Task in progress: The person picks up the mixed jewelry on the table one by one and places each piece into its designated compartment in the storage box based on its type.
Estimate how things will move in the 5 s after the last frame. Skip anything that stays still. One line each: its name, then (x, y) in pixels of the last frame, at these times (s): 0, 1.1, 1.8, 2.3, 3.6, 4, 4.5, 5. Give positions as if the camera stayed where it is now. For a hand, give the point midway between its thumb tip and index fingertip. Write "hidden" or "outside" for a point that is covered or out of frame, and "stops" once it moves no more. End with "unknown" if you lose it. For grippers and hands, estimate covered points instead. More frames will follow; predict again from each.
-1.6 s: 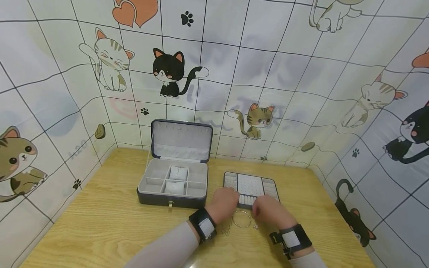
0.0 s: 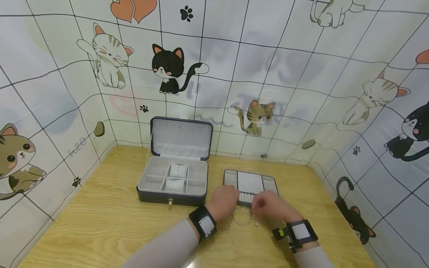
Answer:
small pearl earring: (253, 215) (254, 200) (258, 193) (261, 188) (261, 188) stops
right hand: (257, 212) (257, 200) (261, 192) stops

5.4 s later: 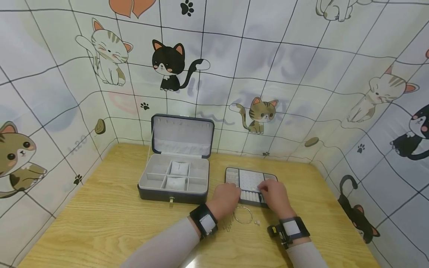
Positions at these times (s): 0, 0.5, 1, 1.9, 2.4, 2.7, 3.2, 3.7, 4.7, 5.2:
right hand: (263, 189) (262, 189) (262, 188) (262, 189) (263, 190) (264, 191) (263, 192) (262, 192) (261, 205) (259, 209)

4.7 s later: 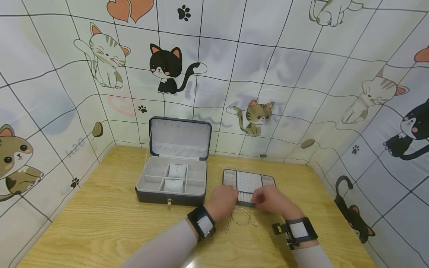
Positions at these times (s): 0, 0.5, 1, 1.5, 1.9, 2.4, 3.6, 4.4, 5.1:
small pearl earring: (255, 224) (255, 224) (255, 224) (255, 224) (255, 224) (254, 223) (251, 221) (249, 218) (247, 207)
right hand: (258, 206) (256, 210) (257, 217) (256, 222) (257, 224) (258, 223) (256, 221) (255, 219) (251, 205)

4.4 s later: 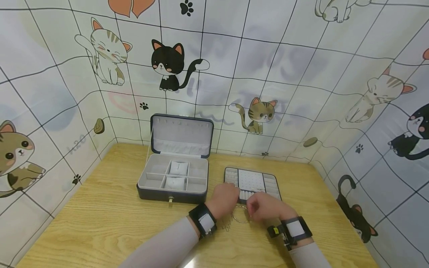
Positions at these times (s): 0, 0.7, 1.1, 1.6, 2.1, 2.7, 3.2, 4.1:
small pearl earring: (251, 217) (249, 206) (251, 197) (256, 191) (262, 186) (264, 184) stops
right hand: (256, 217) (253, 203) (255, 193) (259, 188) (264, 184) (267, 181) (267, 182) (270, 184)

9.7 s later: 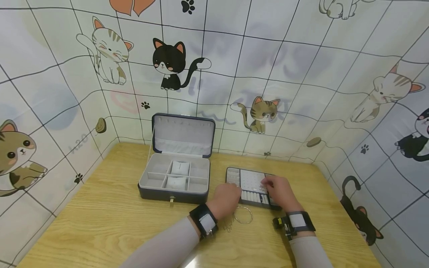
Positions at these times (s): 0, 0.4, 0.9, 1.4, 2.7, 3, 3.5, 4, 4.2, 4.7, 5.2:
right hand: (266, 185) (268, 183) (268, 183) (265, 185) (255, 204) (255, 206) (253, 209) (251, 213) (252, 212) (253, 208) (251, 206)

